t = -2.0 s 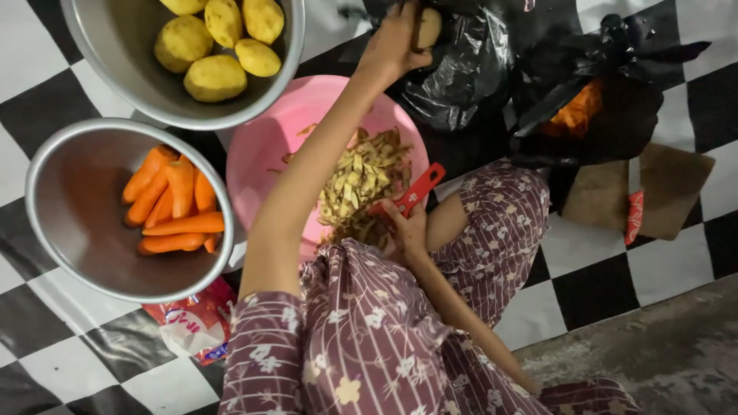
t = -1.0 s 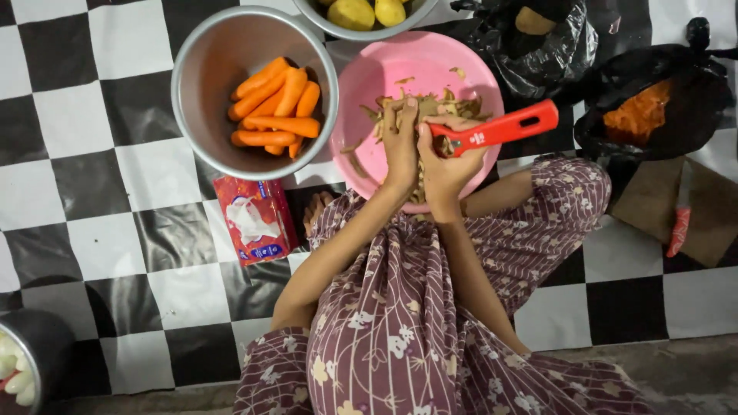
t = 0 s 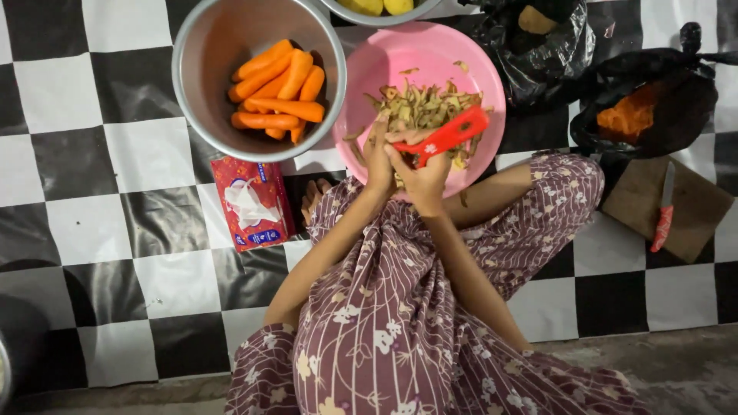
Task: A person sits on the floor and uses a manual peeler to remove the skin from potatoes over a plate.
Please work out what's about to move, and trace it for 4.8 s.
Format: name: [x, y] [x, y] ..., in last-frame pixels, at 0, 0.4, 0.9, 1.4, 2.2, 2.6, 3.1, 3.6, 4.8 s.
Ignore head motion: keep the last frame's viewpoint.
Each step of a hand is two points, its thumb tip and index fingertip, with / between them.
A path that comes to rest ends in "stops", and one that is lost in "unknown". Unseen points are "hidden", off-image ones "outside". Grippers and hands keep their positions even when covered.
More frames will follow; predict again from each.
potato: [400, 165] [419, 154] [423, 158] [409, 153] [419, 140] [417, 154] [414, 128] [416, 114] [415, 131]
red-handled peeler: [439, 143] [489, 93] [484, 93] [474, 121] [484, 96] [471, 84] [493, 118] [477, 124] [484, 113]
left hand: [390, 118]/[400, 124] [404, 128]/[410, 133] [410, 129]/[415, 142] [394, 119]/[403, 133] [396, 115]/[408, 119] [398, 119]/[410, 136] [401, 97]/[409, 111] [402, 102]/[409, 99] [396, 107]/[410, 123]
right hand: [376, 144]/[404, 136] [434, 95]/[457, 99] [421, 101]/[448, 97] [412, 125]/[440, 124] [423, 101]/[451, 98] [422, 89]/[445, 82] [433, 104]/[466, 99] [413, 114]/[448, 112] [423, 110]/[445, 107]

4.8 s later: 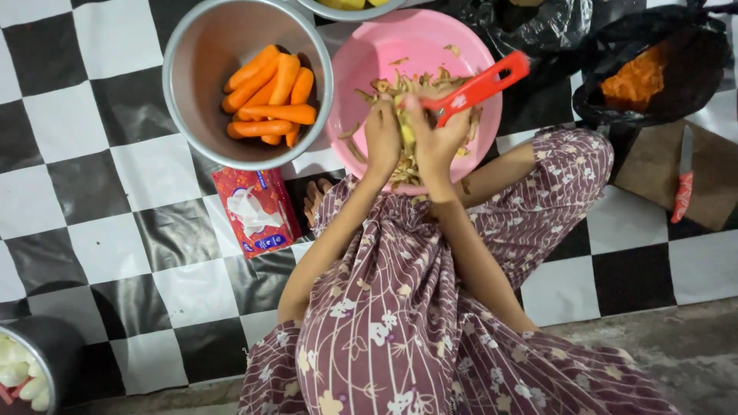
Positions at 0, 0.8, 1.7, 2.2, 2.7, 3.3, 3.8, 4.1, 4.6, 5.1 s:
potato: [406, 121] [420, 139] [422, 141] [410, 133] [416, 145] [412, 145] [418, 149] [423, 149] [412, 130] [420, 141]
red-handled peeler: [469, 96] [489, 72] [499, 90] [466, 130] [510, 91] [516, 92] [479, 129] [471, 69] [461, 135] [486, 83]
left hand: [385, 99]/[401, 114] [411, 109]/[418, 116] [408, 116]/[419, 111] [401, 109]/[410, 111] [406, 116]/[415, 118] [403, 114]/[412, 128] [414, 116]/[421, 125] [422, 118]/[424, 130] [403, 113]/[411, 110] [402, 119]/[412, 127]
right hand: [407, 99]/[428, 94] [427, 72]/[456, 69] [440, 82]/[460, 74] [395, 125]/[422, 128] [444, 80]/[474, 91] [458, 80]/[480, 89] [416, 120]/[442, 120] [424, 73]/[438, 81] [401, 134]/[423, 134] [439, 84]/[457, 88]

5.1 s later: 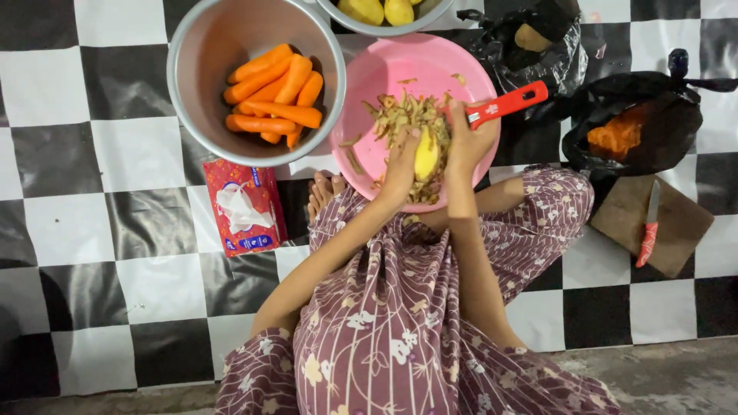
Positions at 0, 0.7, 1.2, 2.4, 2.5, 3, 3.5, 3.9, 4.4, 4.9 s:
potato: [426, 154] [424, 160] [420, 141] [416, 142] [417, 141] [434, 151] [411, 149] [430, 160] [417, 153] [432, 162]
red-handled peeler: [494, 110] [492, 117] [483, 137] [467, 158] [472, 148] [507, 101] [465, 139] [518, 109] [475, 140] [531, 113]
left hand: [411, 131]/[418, 140] [414, 134]/[424, 139] [407, 114]/[420, 126] [404, 133]/[415, 141] [408, 134]/[416, 139] [422, 130]/[430, 128] [398, 136]/[406, 129] [413, 141]/[420, 143] [404, 133]/[412, 135] [429, 132]/[429, 133]
right hand: [450, 104]/[466, 110] [435, 106]/[463, 104] [424, 127]/[447, 137] [422, 147]/[439, 156] [430, 137]/[449, 143] [469, 94]/[483, 99] [412, 134]/[432, 137] [480, 104]/[496, 108] [425, 129]/[449, 134] [489, 105]/[504, 112]

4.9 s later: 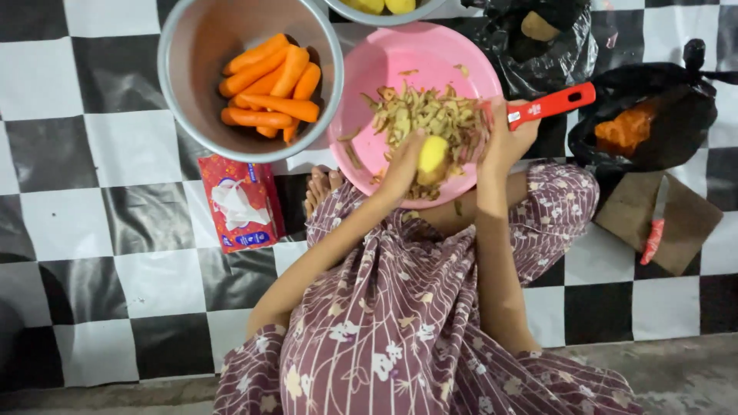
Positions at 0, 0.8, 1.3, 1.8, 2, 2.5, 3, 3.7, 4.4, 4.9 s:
potato: [432, 159] [435, 171] [425, 159] [430, 157] [422, 151] [433, 166] [421, 151] [416, 151] [429, 160] [415, 154]
red-handled peeler: [536, 110] [518, 96] [490, 153] [527, 117] [499, 154] [516, 117] [472, 175] [509, 141] [498, 140] [492, 155]
left hand: [430, 128]/[430, 129] [429, 143]/[437, 146] [416, 132]/[419, 129] [422, 121]/[438, 132] [407, 129]/[425, 133] [430, 138]/[435, 137] [410, 133]/[422, 139] [403, 112]/[427, 134] [427, 139]/[425, 151] [400, 116]/[427, 132]
right hand: [492, 100]/[508, 108] [478, 91]/[493, 96] [437, 141]/[451, 149] [481, 103]/[497, 113] [441, 138]/[458, 149] [472, 103]/[490, 110] [423, 158]/[439, 169] [450, 123]/[476, 128] [448, 117]/[470, 129] [435, 136]/[453, 147]

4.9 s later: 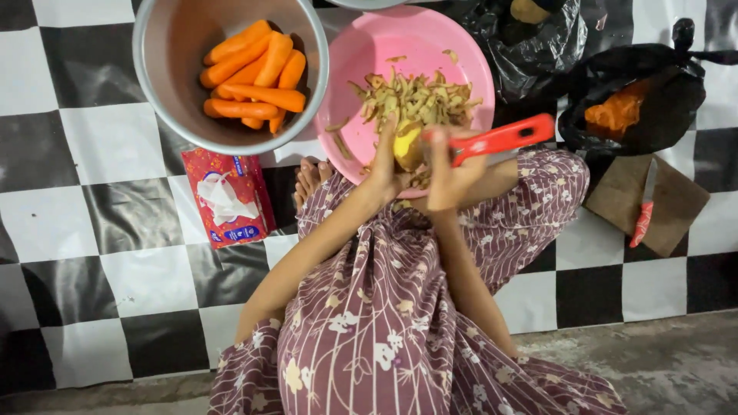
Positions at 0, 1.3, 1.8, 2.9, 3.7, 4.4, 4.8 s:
potato: [408, 145] [416, 148] [408, 140] [420, 145] [415, 143] [411, 130] [423, 155]
red-handled peeler: [485, 144] [475, 126] [466, 143] [514, 107] [469, 113] [460, 146] [503, 95]
left hand: [392, 105]/[420, 122] [409, 125]/[415, 130] [393, 113]/[415, 124] [416, 114]/[414, 113] [409, 116]/[409, 129] [402, 113]/[412, 118] [419, 126]/[422, 137]
right hand: [427, 126]/[446, 137] [419, 116]/[446, 121] [411, 131]/[428, 140] [473, 90]/[484, 100] [432, 107]/[445, 114] [408, 131]/[420, 139] [458, 84]/[470, 92]

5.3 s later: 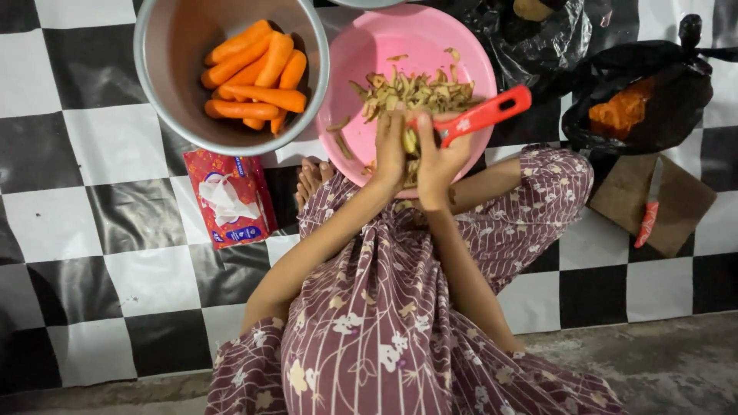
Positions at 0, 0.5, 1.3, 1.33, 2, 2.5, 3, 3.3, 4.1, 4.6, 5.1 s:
red-handled peeler: [468, 122] [484, 109] [458, 77] [466, 73] [473, 98] [494, 109] [501, 91] [526, 82] [504, 96] [515, 116] [512, 114]
left hand: [406, 108]/[413, 115] [391, 111]/[409, 119] [388, 111]/[394, 98] [389, 113]/[396, 101] [391, 100]/[396, 100] [395, 101]/[414, 113] [400, 112]/[425, 123] [442, 159]/[432, 131] [429, 157]/[421, 121] [438, 158]/[425, 122] [433, 171]/[417, 130]
right hand: [414, 117]/[436, 120] [420, 98]/[443, 105] [419, 80]/[427, 85] [427, 77]/[436, 81] [415, 95]/[442, 92] [436, 95]/[452, 106] [458, 78]/[469, 83] [493, 82]/[504, 82] [447, 87]/[460, 97] [469, 97]/[476, 109] [478, 97]/[480, 109]

